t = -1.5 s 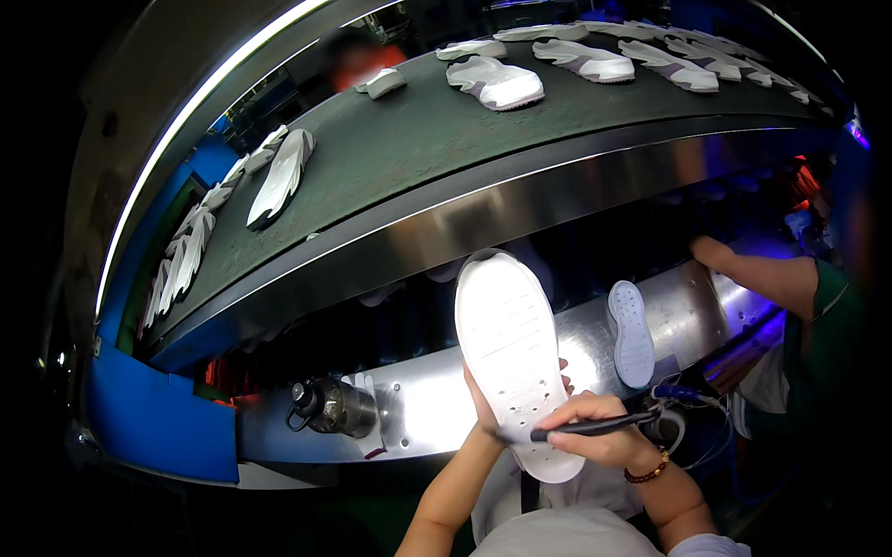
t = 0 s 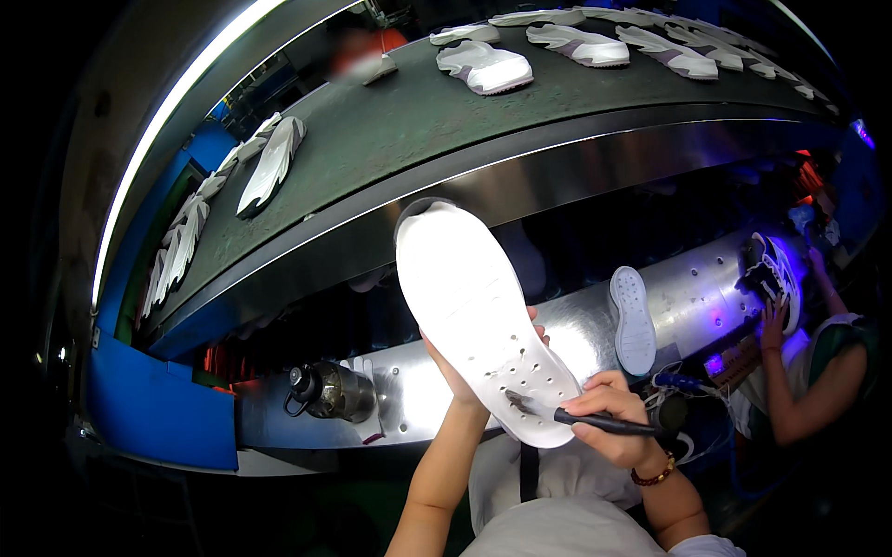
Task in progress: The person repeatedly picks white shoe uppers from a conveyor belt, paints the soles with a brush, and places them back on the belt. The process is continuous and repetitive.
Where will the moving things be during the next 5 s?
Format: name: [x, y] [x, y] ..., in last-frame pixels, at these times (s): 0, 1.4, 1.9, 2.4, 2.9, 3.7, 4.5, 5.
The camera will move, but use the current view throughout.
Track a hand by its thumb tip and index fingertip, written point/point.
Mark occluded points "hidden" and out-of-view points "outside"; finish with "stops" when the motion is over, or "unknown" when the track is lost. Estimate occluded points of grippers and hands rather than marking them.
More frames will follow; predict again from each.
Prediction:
white shoe sole with black toe: [481, 320] [471, 296] [472, 289] [554, 293] [578, 352] [548, 374] [541, 358] [532, 352]
black-handled brush: [585, 419] [575, 456] [610, 425] [616, 432] [625, 421] [646, 419] [600, 347] [608, 366]
left hand: [417, 330]/[502, 288] [427, 361]/[520, 308] [426, 357]/[513, 300] [495, 356]/[543, 328] [537, 366]/[563, 365] [486, 352]/[524, 362] [486, 328]/[545, 311] [469, 327]/[537, 299]
right hand: [575, 430]/[572, 412] [558, 464]/[549, 443] [578, 444]/[571, 420] [587, 451]/[571, 440] [614, 433]/[589, 431] [635, 433]/[616, 427] [583, 353]/[582, 338] [586, 378]/[588, 364]

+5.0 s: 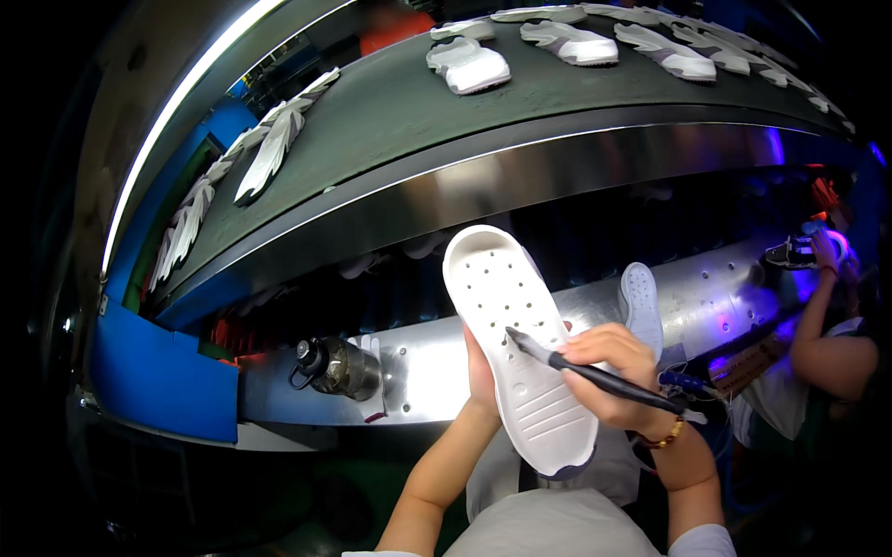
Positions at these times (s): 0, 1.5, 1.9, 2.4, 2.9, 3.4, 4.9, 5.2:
white shoe sole with black toe: [521, 348] [478, 272] [469, 257] [501, 255] [605, 273] [604, 330] [592, 333] [580, 322]
black-handled brush: [592, 373] [599, 403] [592, 419] [594, 397] [612, 402] [629, 392] [630, 370] [644, 329]
left hand: [459, 319]/[531, 294] [444, 378]/[499, 317] [436, 359]/[493, 307] [443, 347]/[504, 298] [520, 344]/[556, 319] [552, 341]/[576, 360] [528, 358]/[556, 358] [533, 344]/[558, 342]
right hand: [569, 384]/[571, 369] [592, 419]/[591, 396] [572, 433]/[571, 411] [581, 414]/[579, 393] [597, 426]/[584, 412] [615, 412]/[601, 403] [625, 379]/[614, 363] [621, 314]/[622, 301]

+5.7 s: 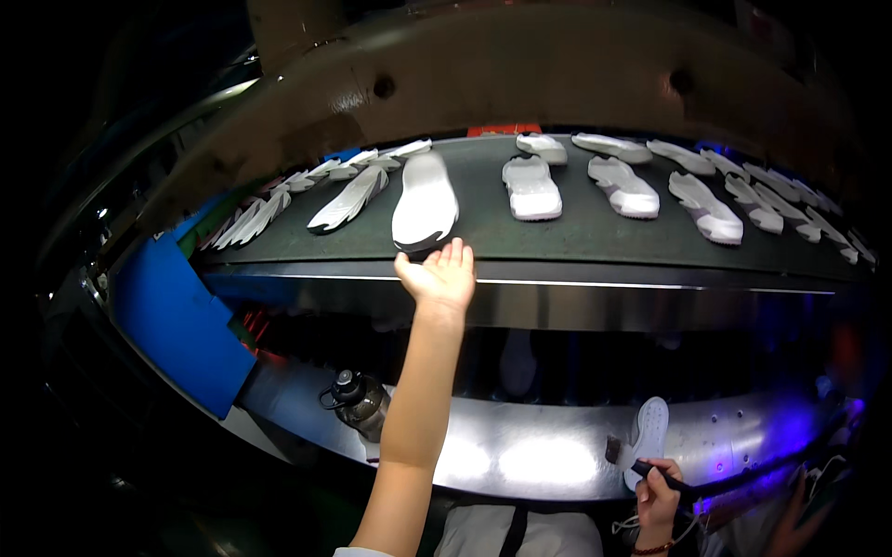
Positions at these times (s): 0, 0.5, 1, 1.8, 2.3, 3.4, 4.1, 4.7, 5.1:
white shoe sole with black toe: [531, 188] [531, 188] [566, 278] [533, 436] [545, 447] [571, 450] [595, 475] [575, 434] [563, 414]
black-handled brush: [649, 471] [640, 482] [644, 492] [654, 492] [672, 485] [593, 492] [644, 474] [639, 491] [637, 516]
left hand: [401, 250]/[437, 244] [544, 233]/[541, 177] [579, 346]/[549, 298] [500, 437]/[535, 416] [507, 435]/[549, 425] [526, 434]/[568, 426] [548, 441]/[599, 439] [513, 417]/[580, 395] [490, 409]/[568, 374]
right hand: [653, 469]/[654, 463] [629, 499]/[630, 497] [642, 489]/[643, 484] [655, 487]/[655, 483] [664, 483]/[669, 472] [577, 487]/[584, 475] [621, 492]/[622, 476] [623, 502]/[624, 485] [624, 529]/[624, 515]

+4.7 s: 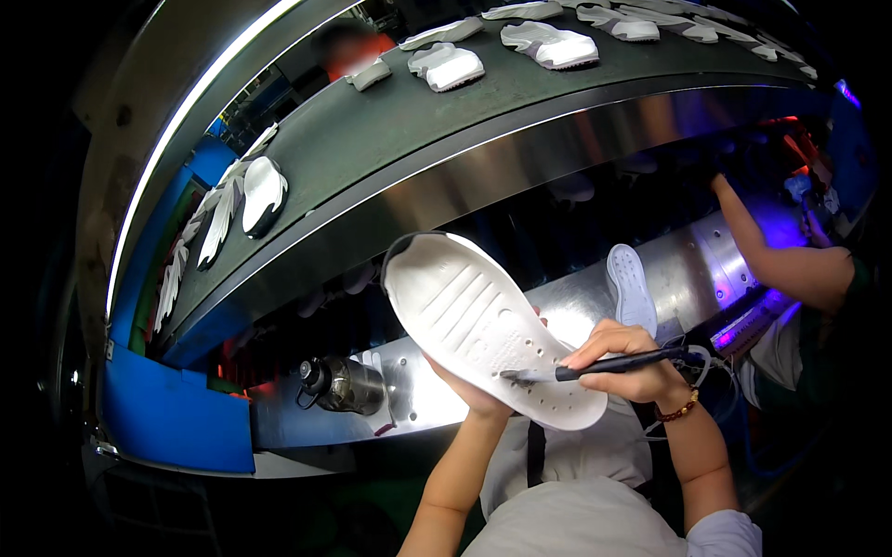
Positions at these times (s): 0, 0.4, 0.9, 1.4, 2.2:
white shoe sole with black toe: [488, 334] [454, 320] [449, 281] [461, 270] [594, 306]
black-handled brush: [592, 368] [603, 397] [598, 389] [591, 399] [648, 405]
left hand: [423, 343]/[484, 291] [388, 347]/[448, 277] [402, 357]/[465, 265] [434, 369]/[511, 283] [547, 359]/[571, 334]
right hand: [581, 386]/[572, 367] [596, 415]/[585, 401] [600, 405]/[591, 379] [583, 422]/[577, 402] [637, 427]/[619, 420]

